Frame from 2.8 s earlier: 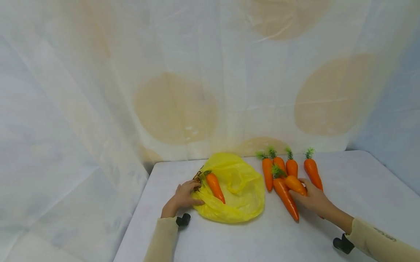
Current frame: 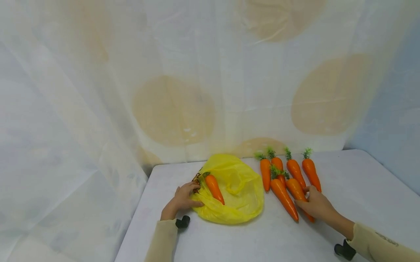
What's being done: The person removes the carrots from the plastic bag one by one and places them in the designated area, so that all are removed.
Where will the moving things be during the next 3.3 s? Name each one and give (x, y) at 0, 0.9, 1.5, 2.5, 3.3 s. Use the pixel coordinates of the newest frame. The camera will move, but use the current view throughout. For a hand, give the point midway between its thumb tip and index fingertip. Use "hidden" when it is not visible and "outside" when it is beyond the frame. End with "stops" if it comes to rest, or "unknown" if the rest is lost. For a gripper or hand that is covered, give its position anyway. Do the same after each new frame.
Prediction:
right hand: (301, 197) (300, 195) (301, 182) (279, 172) (264, 168)

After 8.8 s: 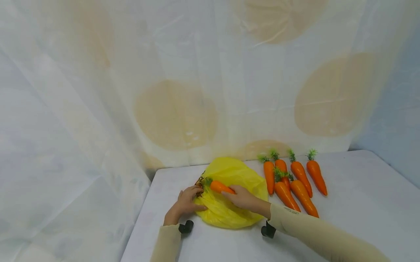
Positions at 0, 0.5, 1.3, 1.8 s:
small orange carrot with green top: (224, 189) (225, 194) (247, 188) (264, 178)
right hand: (224, 194) (226, 199) (247, 192) (266, 183)

